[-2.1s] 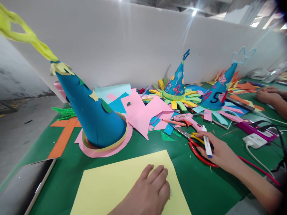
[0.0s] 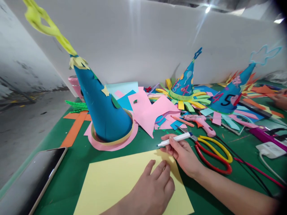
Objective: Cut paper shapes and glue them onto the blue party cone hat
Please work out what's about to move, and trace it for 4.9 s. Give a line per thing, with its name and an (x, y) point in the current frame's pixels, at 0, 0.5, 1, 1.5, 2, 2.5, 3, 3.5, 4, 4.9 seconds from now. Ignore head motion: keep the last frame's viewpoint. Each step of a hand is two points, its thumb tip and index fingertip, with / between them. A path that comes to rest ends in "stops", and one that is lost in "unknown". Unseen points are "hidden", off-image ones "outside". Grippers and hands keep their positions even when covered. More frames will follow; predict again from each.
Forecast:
left hand: (170, 190)/(171, 181) (164, 183)/(166, 174) (160, 183)/(164, 177) (159, 181)/(164, 173) (157, 179)/(162, 174) stops
right hand: (171, 138)/(164, 139) (168, 135)/(162, 138) (169, 142)/(168, 145) (171, 141)/(171, 145) (169, 142)/(171, 146) (170, 140)/(172, 144) (171, 140)/(173, 144) (169, 140)/(171, 144) stops

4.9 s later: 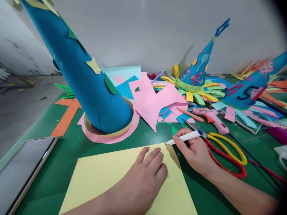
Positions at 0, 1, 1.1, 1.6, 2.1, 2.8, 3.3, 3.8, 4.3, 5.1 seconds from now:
white marker with blue end: (184, 138) (185, 137) (184, 138) (184, 138) (184, 138) (182, 139) (182, 140) (182, 142) (183, 142) (190, 135)
right hand: (175, 138)/(177, 142) (176, 136)/(177, 141) (176, 136)/(177, 141) (175, 137)/(177, 142) (174, 138)/(176, 142) (174, 140)/(176, 143) (173, 141)/(175, 145) (172, 143)/(176, 148) (173, 142)/(179, 148) (181, 134)/(180, 137)

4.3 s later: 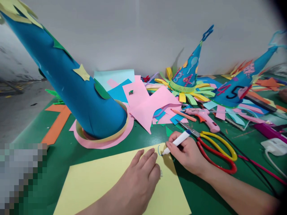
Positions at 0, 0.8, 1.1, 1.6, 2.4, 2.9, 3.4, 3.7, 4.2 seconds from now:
white marker with blue end: (176, 143) (182, 136) (180, 137) (179, 138) (178, 138) (179, 138) (179, 139) stops
right hand: (167, 143)/(172, 149) (174, 136)/(173, 138) (172, 136)/(175, 140) (170, 138)/(173, 142) (169, 138)/(172, 142) (170, 138)/(174, 143) (170, 139)/(175, 144) stops

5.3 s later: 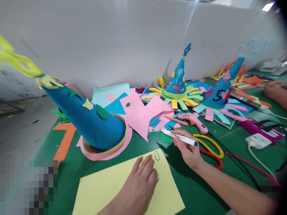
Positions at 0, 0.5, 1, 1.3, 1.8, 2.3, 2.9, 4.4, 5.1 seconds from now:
white marker with blue end: (179, 137) (178, 142) (178, 142) (179, 143) (179, 144) (180, 143) (183, 135) (173, 144) (174, 142)
small translucent marker cap: (158, 177) (157, 178) (159, 186) (160, 194) (159, 189) (158, 184) (145, 152) (147, 155) (149, 154)
left hand: (152, 181)/(158, 172) (154, 181)/(158, 172) (156, 188)/(159, 181) (160, 192)/(161, 189) (160, 194)/(161, 191) (154, 189)/(160, 183) (148, 154)/(150, 153) (150, 158)/(152, 158) (150, 158)/(154, 154)
right hand: (175, 138)/(172, 134) (174, 144)/(169, 140) (175, 144)/(171, 141) (176, 145)/(171, 140) (176, 146)/(171, 140) (177, 145)/(172, 140) (184, 130)/(182, 133) (172, 138)/(172, 143) (175, 137)/(174, 141)

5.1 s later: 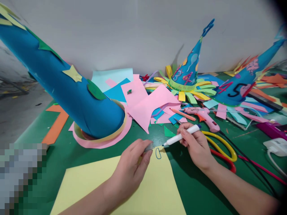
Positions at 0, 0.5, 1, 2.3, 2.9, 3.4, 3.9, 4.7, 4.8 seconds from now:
white marker with blue end: (181, 136) (183, 135) (183, 134) (181, 136) (183, 136) (184, 138) (184, 154) stops
yellow paper sheet: (119, 191) (119, 191) (119, 191) (120, 187) (118, 174) stops
small translucent marker cap: (149, 148) (146, 148) hidden hidden (144, 176) (150, 179) (155, 183) (153, 178) (153, 178)
left hand: (150, 152)/(155, 148) (149, 153)/(150, 152) unknown
right hand: (182, 130)/(180, 135) (184, 129)/(178, 134) (184, 129)/(178, 134) (181, 131)/(176, 135) (185, 130)/(178, 135) (180, 135)/(178, 138) (179, 152)/(177, 155) (177, 153)/(176, 154) (177, 153)/(176, 155)

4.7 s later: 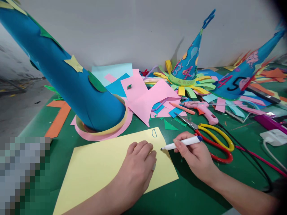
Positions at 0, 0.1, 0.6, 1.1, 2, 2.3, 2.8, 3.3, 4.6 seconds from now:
white marker with blue end: (181, 143) (181, 144) (181, 144) (181, 144) (182, 144) (183, 145) (189, 156) (188, 156) (187, 155)
left hand: (152, 160)/(158, 159) (152, 160)/(157, 159) (151, 159)/(156, 157) (150, 160)/(156, 158) (150, 160)/(156, 158) (151, 159)/(156, 158) (150, 158)/(156, 153) stops
right hand: (176, 143)/(175, 145) (176, 143)/(175, 145) (175, 143)/(175, 146) (174, 143)/(175, 147) (175, 143)/(175, 147) (176, 143)/(178, 150) (184, 153)/(185, 160) (181, 154)/(181, 158) (179, 155)/(179, 158)

